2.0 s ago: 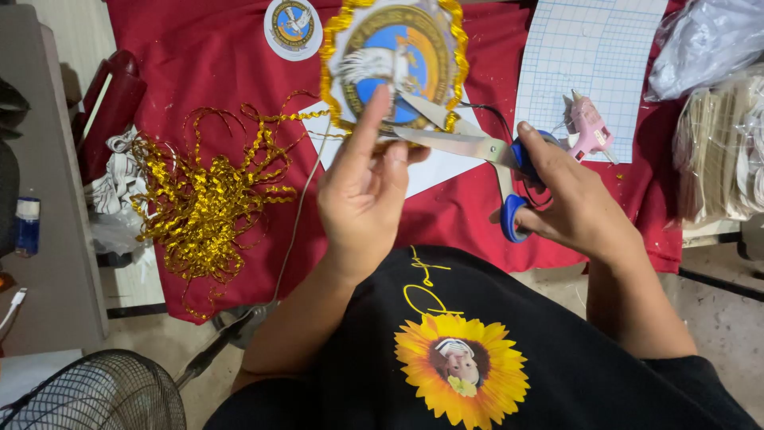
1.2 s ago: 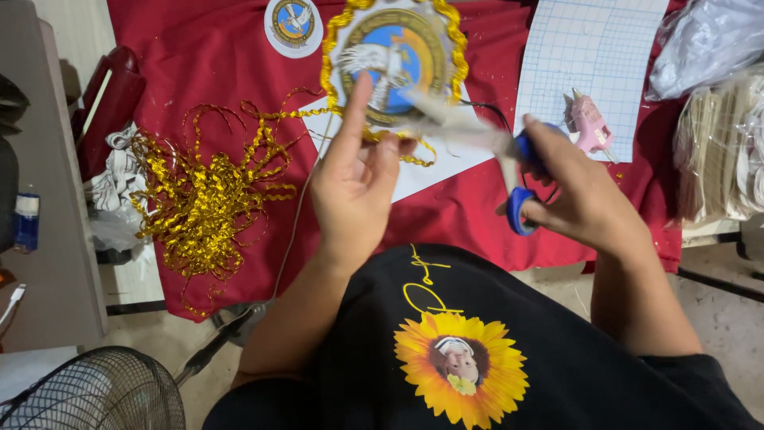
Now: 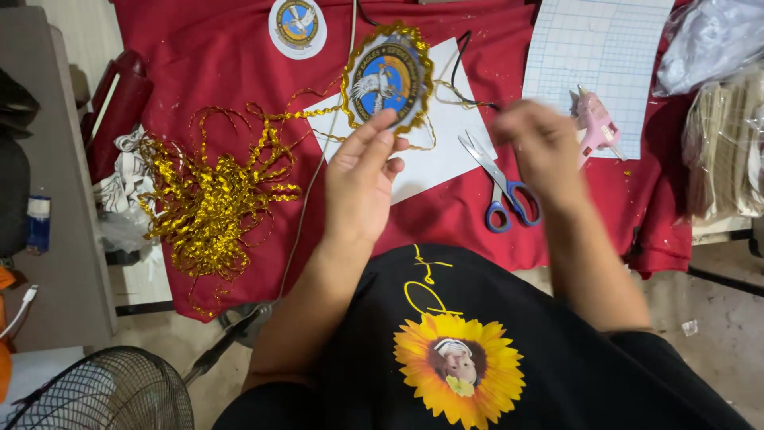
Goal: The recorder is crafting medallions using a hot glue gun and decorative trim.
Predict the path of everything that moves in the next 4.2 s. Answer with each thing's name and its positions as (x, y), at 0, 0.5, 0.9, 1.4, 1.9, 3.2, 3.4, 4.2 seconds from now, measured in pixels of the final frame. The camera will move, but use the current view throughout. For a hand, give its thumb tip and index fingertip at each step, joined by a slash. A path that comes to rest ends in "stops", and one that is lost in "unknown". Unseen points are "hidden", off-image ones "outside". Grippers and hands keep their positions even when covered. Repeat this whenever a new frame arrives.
round eagle medallion with gold trim: (387, 81) (390, 99) (406, 94) (435, 146) (433, 139) (446, 152) stops
left hand: (386, 138)/(388, 117) (365, 141)/(374, 120) (437, 169)/(432, 127) (417, 156)/(414, 152) (409, 154)/(406, 133) (420, 174)/(415, 160) (421, 174)/(416, 158) (421, 167)/(419, 151)
right hand: (507, 120)/(501, 132) outside/(763, 164) (495, 154)/(476, 143) (489, 150)/(487, 161) (496, 223)/(518, 199) (517, 274)/(476, 204) (514, 270)/(479, 209) (498, 256)/(495, 210)

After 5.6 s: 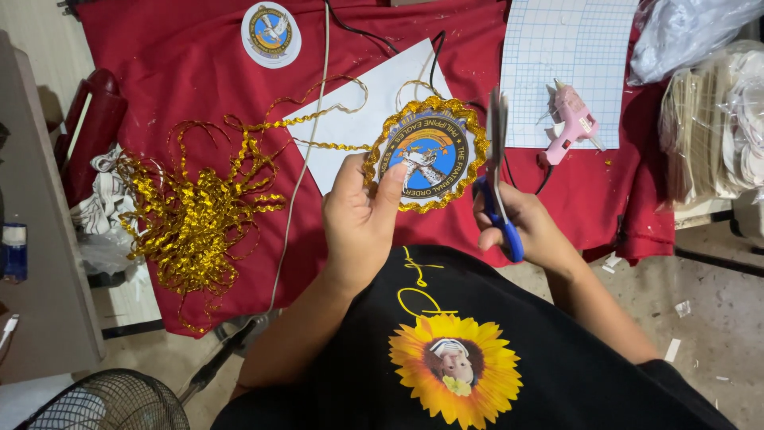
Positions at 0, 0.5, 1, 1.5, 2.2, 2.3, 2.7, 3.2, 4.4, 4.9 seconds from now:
round eagle medallion with gold trim: (426, 154) (430, 198) (420, 160) (416, 154) (423, 157) (422, 156) (421, 152) (425, 152) (422, 139) (425, 140)
blue-handled scissors: (495, 177) (556, 127) (556, 123) (482, 177) (492, 174) (495, 172) (490, 174) (491, 171) (497, 162) (493, 160)
left hand: (398, 171)/(395, 158) (424, 216)/(420, 221) (406, 178)/(391, 142) (402, 177)/(380, 137) (408, 181)/(386, 144) (406, 180)/(386, 143) (405, 177)/(382, 140) (410, 179)/(389, 142) (408, 162)/(388, 126) (410, 165)/(391, 129)
right hand: (483, 250)/(486, 218) (505, 197)/(504, 160) (506, 186)/(505, 145) (491, 278)/(459, 212) (493, 273)/(463, 200) (497, 274)/(467, 200) (493, 279)/(464, 191) (489, 271)/(458, 195) (485, 244)/(474, 195) (479, 246)/(474, 204)

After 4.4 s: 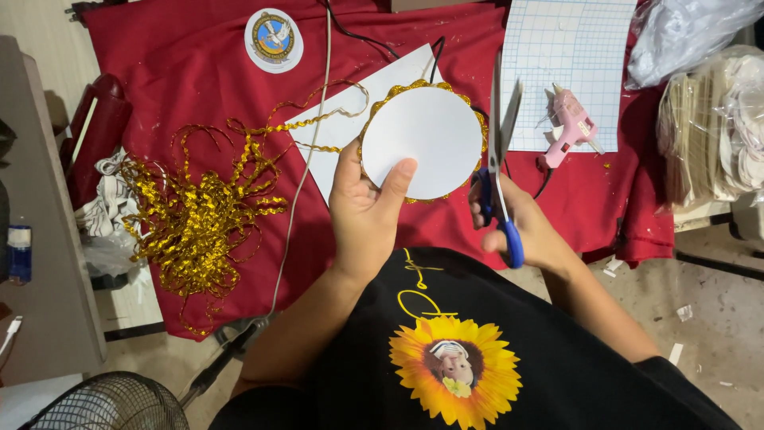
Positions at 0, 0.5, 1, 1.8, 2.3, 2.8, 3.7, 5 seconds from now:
round eagle medallion with gold trim: (421, 142) (425, 142) (425, 142) (426, 143) (424, 142) (406, 173) (421, 170) (425, 160)
blue-handled scissors: (495, 165) (492, 163) (489, 170) (499, 166) (494, 162) (489, 170) (486, 190) (485, 179)
left hand: (408, 164)/(388, 129) (409, 167)/(391, 132) (409, 166)/(391, 130) (410, 166)/(394, 132) (410, 166)/(392, 130) (399, 185)/(396, 190) (396, 184)/(405, 159) (415, 168)/(410, 146)
right hand: (484, 246)/(473, 198) (479, 247)/(473, 207) (483, 257)/(467, 200) (467, 225)/(499, 197) (465, 234)/(490, 201) (496, 197)/(504, 174) (468, 155)/(466, 162) (492, 201)/(503, 192)

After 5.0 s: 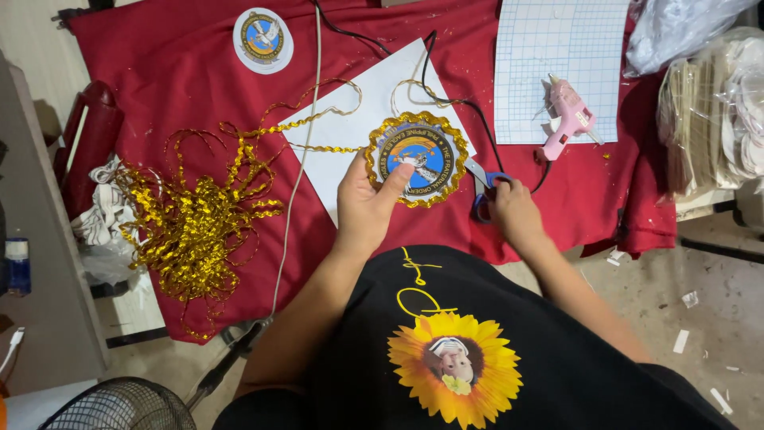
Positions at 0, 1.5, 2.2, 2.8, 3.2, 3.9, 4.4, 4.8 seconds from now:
round eagle medallion with gold trim: (417, 159) (402, 149) (403, 147) (398, 143) (393, 141) (409, 143) stops
blue-handled scissors: (481, 176) (460, 165) (467, 162) (475, 161) (501, 169) (483, 190) stops
left hand: (407, 168)/(401, 145) (393, 158)/(386, 140) (395, 156)/(389, 139) (390, 152)/(380, 135) (364, 144)/(379, 139) (346, 144)/(369, 139) (374, 148)/(372, 146) (359, 142)/(354, 143)
right hand: (489, 197)/(499, 187) (486, 239)/(458, 215) (482, 240)/(464, 207) (473, 224)/(469, 204) (506, 207)/(518, 183) (447, 118)/(446, 127) (443, 123)/(441, 131) (450, 120)/(447, 128)

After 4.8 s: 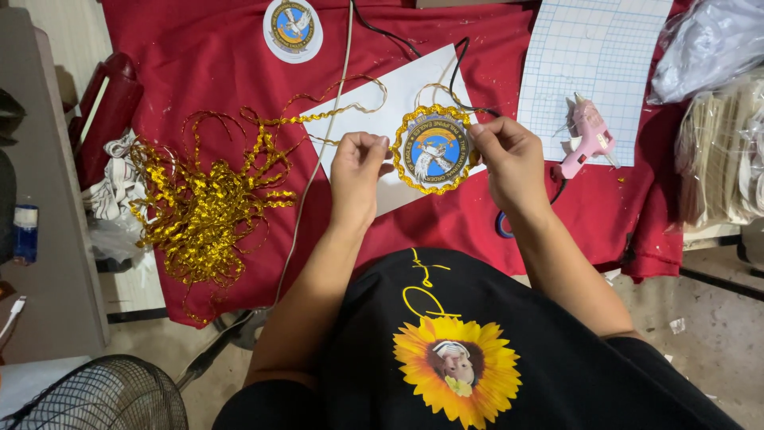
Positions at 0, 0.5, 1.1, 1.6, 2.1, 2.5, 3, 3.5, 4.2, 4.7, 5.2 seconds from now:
round eagle medallion with gold trim: (434, 149) (436, 147) (435, 155) (436, 161) (439, 168) (417, 164) (410, 164) (424, 157) (428, 162) (433, 160) (425, 149)
pink hot glue gun: (590, 131) (590, 131) (590, 131) (590, 131) (590, 131) (595, 127) (589, 115) (550, 102) (495, 140) (492, 140) (560, 77)
left hand: (382, 142)/(377, 142) (379, 144)/(376, 138) (391, 147)/(389, 141) (408, 153)/(400, 136) (415, 150)/(411, 143) (400, 148)/(397, 139) (391, 142)/(393, 136) (399, 131)/(404, 127) (399, 131)/(408, 119) (408, 138)/(408, 118) (399, 121)/(404, 112)
right hand: (478, 129)/(473, 137) (480, 127)/(476, 136) (479, 149)/(476, 148) (475, 172)/(474, 168) (474, 184)/(473, 181) (579, 144)/(595, 156) (585, 138)/(607, 125) (556, 130)/(551, 129) (506, 167)/(507, 136) (503, 163)/(503, 126) (583, 117)/(578, 102)

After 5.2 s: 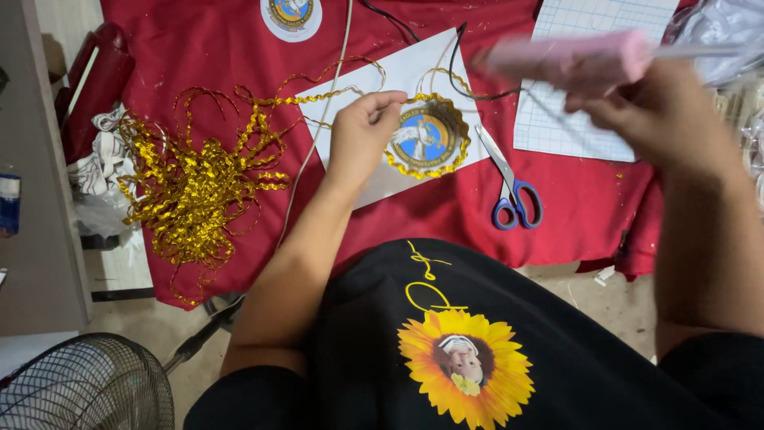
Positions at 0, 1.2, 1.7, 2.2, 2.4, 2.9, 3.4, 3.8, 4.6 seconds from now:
round eagle medallion with gold trim: (425, 137) (442, 168) (451, 183) (452, 187) (451, 187) (448, 187) (449, 186) (400, 173) (436, 187)
pink hot glue gun: (571, 62) (585, 95) (586, 115) stops
left hand: (399, 107)/(404, 98) (423, 136)/(429, 123) (444, 150)/(447, 138) (450, 153)/(452, 141) (447, 153)/(450, 141) (448, 154)/(451, 142) (443, 151)/(446, 142) (389, 143)/(390, 131) (419, 152)/(425, 141)
right hand: (588, 108)/(583, 92) (583, 106)/(575, 103) (576, 144)/(582, 137) (485, 158)/(461, 152) (479, 160)/(460, 153) (480, 157)/(464, 155) (567, 114)/(574, 109) (644, 95)/(640, 102) (546, 104)/(538, 141)

